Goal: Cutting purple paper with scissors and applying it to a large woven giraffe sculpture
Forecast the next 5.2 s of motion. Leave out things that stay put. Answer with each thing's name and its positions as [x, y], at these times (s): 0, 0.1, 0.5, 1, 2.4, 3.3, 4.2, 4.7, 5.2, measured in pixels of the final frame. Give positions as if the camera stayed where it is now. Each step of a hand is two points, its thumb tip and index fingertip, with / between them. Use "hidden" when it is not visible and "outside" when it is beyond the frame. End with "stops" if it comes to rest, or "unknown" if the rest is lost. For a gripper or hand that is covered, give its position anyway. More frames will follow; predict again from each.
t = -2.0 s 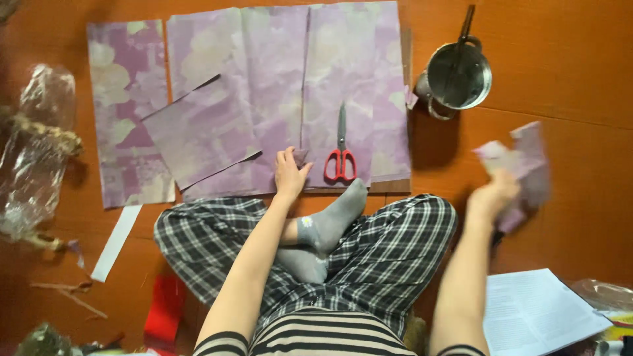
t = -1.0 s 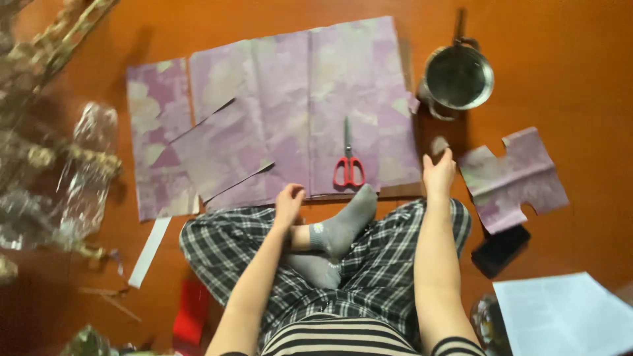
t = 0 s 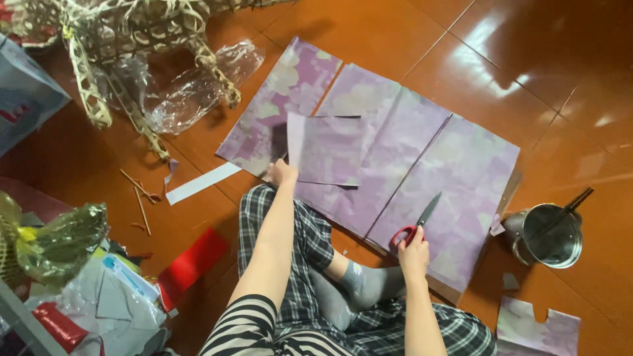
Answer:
red-handled scissors: [413, 226] [414, 225] [448, 248] [452, 254] [374, 260] [388, 216] [421, 223] [448, 243] [487, 275]
rectangular folded purple paper: [437, 193] [437, 193] [437, 193] [437, 193] [387, 196] [391, 194] [414, 209] [424, 220] [426, 207]
left hand: [292, 166]/[284, 163] [293, 164]/[288, 160] [280, 154]/[285, 149] [378, 189]/[380, 188] [371, 209]/[362, 212] [369, 205]/[359, 211] [390, 240]/[389, 238] [407, 238]/[415, 236] [405, 237]/[403, 237]
right hand: [403, 240]/[421, 225] [404, 240]/[423, 224] [439, 255]/[451, 248] [444, 250]/[453, 248] [380, 255]/[362, 255] [385, 207]/[377, 214] [411, 224]/[421, 215] [444, 249]/[447, 245] [479, 274]/[487, 275]

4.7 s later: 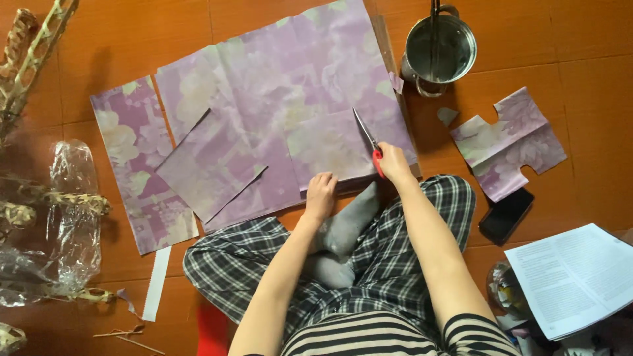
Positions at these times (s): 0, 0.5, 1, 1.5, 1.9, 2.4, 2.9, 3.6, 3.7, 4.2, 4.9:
red-handled scissors: [374, 148] [423, 145] [429, 147] stops
square folded purple paper: [211, 166] [211, 166] [211, 166] [211, 162] [194, 139] [317, 164] [322, 172] [323, 170] [327, 170] [363, 171] [351, 138]
rectangular folded purple paper: [341, 146] [326, 140] [313, 157] [304, 151] [313, 177] hidden hidden hidden hidden hidden hidden
large purple floral paper sheet: [283, 111] [283, 111] [283, 111] [283, 111] [283, 111] [283, 111] [283, 111] [298, 109] [299, 105] [312, 103] [235, 131]
left hand: [334, 183]/[338, 176] [332, 184]/[331, 186] [304, 182]/[303, 181] [199, 187]/[172, 199] [181, 177]/[182, 173] [308, 201]/[317, 189] [219, 184]/[207, 183] [239, 175]/[229, 168] [265, 167]/[257, 158] [270, 180]/[263, 180] [212, 190]/[214, 179]
right hand: [375, 156]/[376, 150] [417, 152]/[425, 143] [342, 179]/[338, 179] [334, 170]/[334, 167] [348, 171]/[349, 159] [351, 169]/[348, 160] [355, 158]/[350, 160] [338, 174]/[342, 165] [347, 173]/[351, 161] [384, 177]/[387, 162] [369, 144]/[374, 137]

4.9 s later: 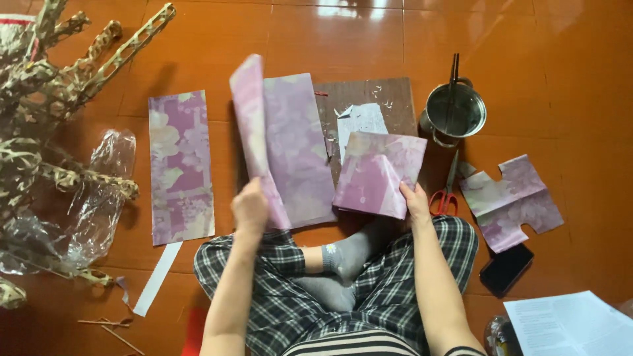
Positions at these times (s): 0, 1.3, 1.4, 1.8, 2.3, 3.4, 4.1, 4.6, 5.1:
notched purple floral paper: [510, 202] [510, 202] [510, 202] [510, 202] [510, 202] [510, 202] [510, 202] [510, 202] [495, 177]
square folded purple paper: [380, 174] [368, 165] [363, 166] [340, 169] stops
large purple floral paper sheet: [283, 148] [337, 128] [343, 125] [455, 199] [622, 184] stops
steel pot with handles: [454, 111] [454, 111] [454, 111] [454, 111] [454, 111] [454, 111] [401, 108] [413, 107] [413, 107]
right hand: [399, 181]/[403, 176] [379, 173]/[364, 164] [415, 190]/[379, 181] [513, 238]/[525, 246] [531, 223]/[535, 224] [435, 149]/[434, 153] [396, 141]/[398, 139] [470, 193]/[469, 195] [457, 197]/[461, 194]

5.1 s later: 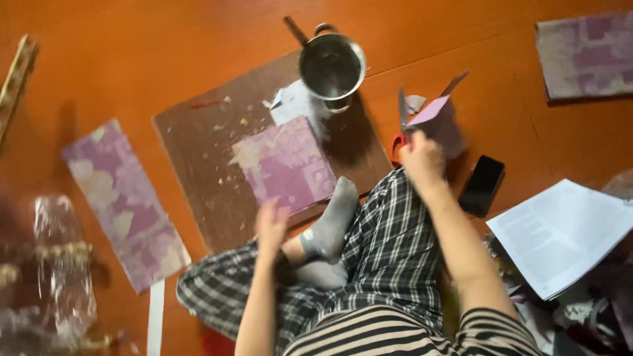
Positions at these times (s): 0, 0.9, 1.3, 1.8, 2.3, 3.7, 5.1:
notched purple floral paper: [439, 117] [302, 203] [304, 200] [300, 204] [293, 204] [280, 178] [269, 163]
dark chopsticks: [305, 42] [305, 42] [305, 42] [305, 42] [305, 42] [305, 42] [337, 93]
left hand: [288, 209]/[275, 195] [282, 231]/[287, 224] [286, 227]/[292, 222] [285, 230]/[289, 222] [267, 224]/[260, 212] [258, 184]/[257, 184] [254, 181]/[255, 184]
right hand: [408, 149]/[411, 145] outside [311, 258]/[314, 256] [310, 253]/[312, 253] [317, 221]/[321, 221] [321, 145]/[321, 145] [360, 112]/[355, 102]

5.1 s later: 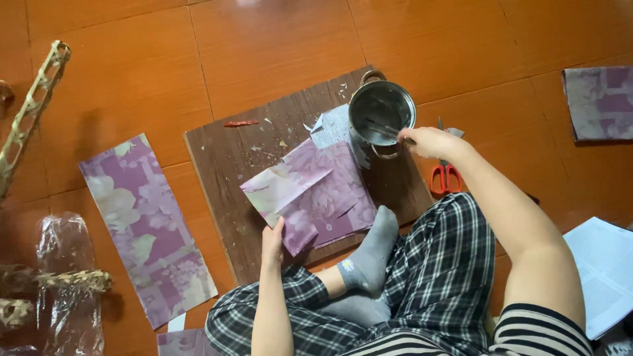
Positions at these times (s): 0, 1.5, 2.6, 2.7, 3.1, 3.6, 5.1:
dark chopsticks: [386, 131] [388, 110] [376, 188] [349, 192] [324, 199] [368, 233] [389, 123]
left hand: [285, 212]/[283, 214] [288, 220]/[282, 216] [312, 224]/[299, 207] [313, 224]/[300, 206] [311, 223]/[300, 207] [310, 224]/[300, 206] [285, 224]/[263, 217]
right hand: [405, 150]/[398, 139] [412, 121]/[411, 128] [380, 199]/[374, 187] [364, 210]/[356, 195] [355, 224]/[340, 206] [386, 259]/[375, 241] [413, 139]/[413, 143]

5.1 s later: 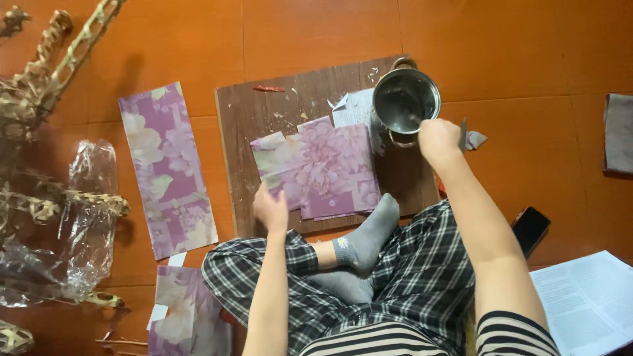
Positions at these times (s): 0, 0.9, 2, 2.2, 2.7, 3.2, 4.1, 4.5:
notched purple floral paper: [297, 166] [303, 169] [301, 167] [301, 165] [307, 167] stops
dark chopsticks: [408, 114] [290, 195] [320, 204] [323, 196] [412, 129] [381, 165] [280, 164] [328, 179]
left hand: [288, 192]/[268, 181] [285, 196]/[282, 192] [276, 196]/[280, 194] [277, 195]/[281, 193] [284, 194]/[286, 190] stops
right hand: [428, 133]/[428, 137] [325, 214]/[307, 198] [333, 228]/[331, 214] [336, 215]/[335, 205] [421, 146]/[423, 144] [390, 187]/[387, 177] [311, 183]/[298, 166] [343, 205]/[340, 195]

